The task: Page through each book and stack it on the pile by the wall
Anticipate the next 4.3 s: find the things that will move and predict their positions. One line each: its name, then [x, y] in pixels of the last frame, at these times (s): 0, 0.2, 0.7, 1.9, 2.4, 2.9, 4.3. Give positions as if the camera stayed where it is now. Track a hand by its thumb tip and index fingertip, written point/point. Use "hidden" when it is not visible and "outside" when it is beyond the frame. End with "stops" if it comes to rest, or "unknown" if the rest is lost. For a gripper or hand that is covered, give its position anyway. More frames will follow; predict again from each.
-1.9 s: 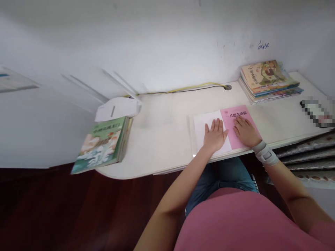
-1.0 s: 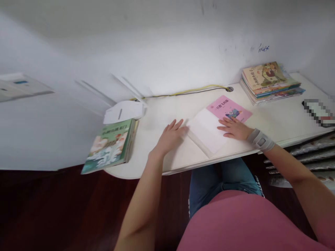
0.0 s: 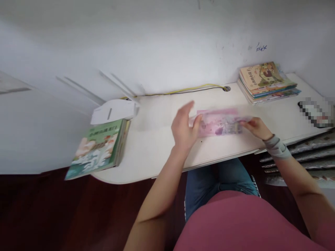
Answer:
left hand: [199, 117]/[195, 104] [208, 111]/[195, 96] [214, 120]/[204, 112] [208, 111]/[206, 105] [216, 116]/[212, 109] [200, 115]/[196, 113] [203, 111]/[202, 110]
right hand: [240, 124]/[235, 121] [234, 114]/[235, 114] [225, 124]/[223, 114] [232, 104]/[232, 100] [216, 118]/[216, 110] [222, 117]/[222, 109] [231, 107]/[231, 108]

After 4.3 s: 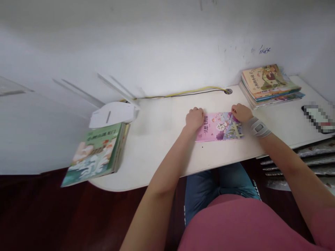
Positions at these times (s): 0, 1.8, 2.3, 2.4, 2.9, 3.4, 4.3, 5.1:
pink picture book: [219, 126] [266, 78] stops
green picture book: [93, 153] [93, 153] [93, 153] [93, 153] [93, 153] [93, 153] [96, 155] [210, 131]
clear plastic book cover: hidden hidden hidden hidden [194, 125] [207, 137] stops
left hand: [204, 115]/[203, 114] [245, 84]/[238, 79] [169, 119]/[158, 113] [166, 124]/[159, 120] [193, 112]/[189, 121] [182, 148]/[181, 142] [120, 151]/[107, 147] [195, 132]/[198, 126]
right hand: [232, 111]/[232, 111] [245, 119]/[241, 117] [246, 119]/[242, 117] [246, 119]/[243, 116] [206, 138]/[215, 114] [241, 145]/[230, 137] [238, 145]/[234, 133] [234, 147]/[233, 135]

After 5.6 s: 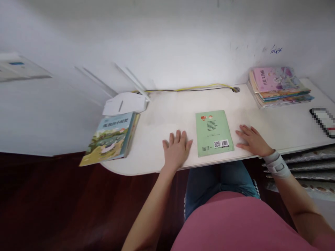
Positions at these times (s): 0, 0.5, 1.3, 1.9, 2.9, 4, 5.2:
green picture book: [214, 132] [212, 133] [206, 132] [211, 127] [212, 128] [208, 133] [212, 130]
left hand: [190, 141]/[184, 133] [191, 143]/[190, 134] [182, 146]/[180, 133] [226, 138]/[233, 126] [239, 134]/[236, 133] [228, 116]/[227, 113] [235, 135]/[228, 119]
right hand: [238, 144]/[237, 132] [215, 155]/[214, 139] [215, 146]/[212, 145] [238, 134]/[240, 126] [239, 133]/[238, 124] [240, 133]/[237, 124] unknown

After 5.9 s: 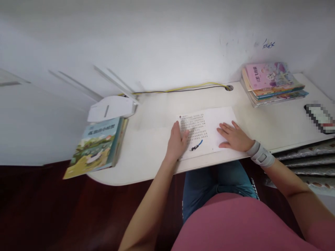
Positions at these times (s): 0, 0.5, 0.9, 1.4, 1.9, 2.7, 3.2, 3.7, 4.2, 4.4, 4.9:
green picture book: [207, 132] [212, 130] [214, 131] [215, 130] [211, 126] [211, 132] [216, 117] [227, 125] [230, 124] [228, 124] [225, 126]
clear plastic book cover: [207, 132] [212, 130] [214, 130] [214, 130] [209, 127] [209, 134] [213, 117] [217, 128] [219, 127] [218, 128] [215, 128]
left hand: [187, 130]/[178, 121] [191, 132]/[180, 122] [192, 133]/[183, 122] [191, 133]/[184, 122] [189, 147]/[181, 134] [191, 150]/[192, 137] [201, 109]/[195, 98] [167, 141]/[170, 132] [227, 141]/[219, 129] [226, 143]/[219, 129] [200, 136]/[195, 124]
right hand: [218, 146]/[216, 130] [223, 144]/[222, 128] [226, 143]/[225, 128] [228, 142]/[226, 127] [212, 144]/[212, 131] [217, 169]/[211, 153] [224, 127]/[222, 108] [244, 131]/[244, 128] [246, 126]/[241, 119] [236, 116]/[230, 105] [205, 127]/[201, 117]

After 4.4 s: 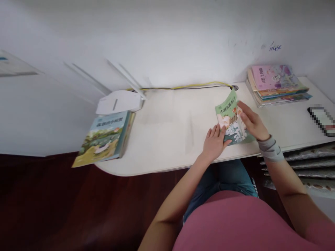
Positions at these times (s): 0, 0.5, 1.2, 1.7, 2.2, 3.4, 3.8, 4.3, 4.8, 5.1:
green picture book: [232, 122] [229, 124] [227, 124] [227, 126] [228, 126] [225, 128] [225, 128] [223, 129] [222, 129] [224, 131]
clear plastic book cover: [222, 125] [218, 126] [216, 126] [217, 128] [218, 128] [220, 129] [220, 128] [220, 129] [219, 130] [224, 134]
left hand: [230, 140]/[223, 127] [205, 133]/[200, 121] [206, 134]/[199, 123] [207, 132]/[198, 121] [207, 134]/[199, 121] [207, 135]/[200, 122] [225, 133]/[217, 119] [225, 135]/[222, 124] [230, 137]/[221, 125] [236, 147]/[229, 133]
right hand: [242, 114]/[235, 103] [210, 124]/[206, 114] [209, 117]/[206, 107] [210, 117]/[211, 107] [208, 118]/[209, 110] [209, 126]/[210, 114] [227, 119]/[222, 112] [229, 122]/[227, 115] [227, 121]/[222, 114] [223, 118]/[213, 119]

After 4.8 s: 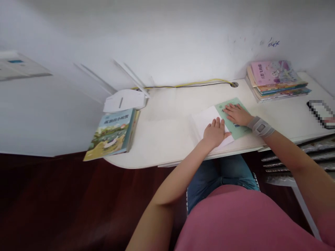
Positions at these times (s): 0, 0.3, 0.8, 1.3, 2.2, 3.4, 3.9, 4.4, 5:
green picture book: [222, 124] [225, 126] [226, 124] [226, 113] [223, 117] stops
clear plastic book cover: [220, 125] [225, 129] [226, 127] [225, 108] [223, 115] stops
left hand: [230, 132]/[222, 120] [237, 140]/[230, 128] [204, 158]/[209, 154] [208, 99]/[192, 81] [218, 112]/[212, 105] [201, 103]/[202, 100] [202, 104]/[201, 100] [206, 104]/[205, 99] [206, 105]/[202, 108]
right hand: [227, 117]/[223, 110] [223, 114]/[214, 115] [250, 167]/[240, 147] [243, 98]/[242, 96] [225, 113]/[225, 106] [238, 102]/[236, 96] [238, 100]/[237, 102] [231, 103]/[229, 101] [236, 99]/[240, 105]

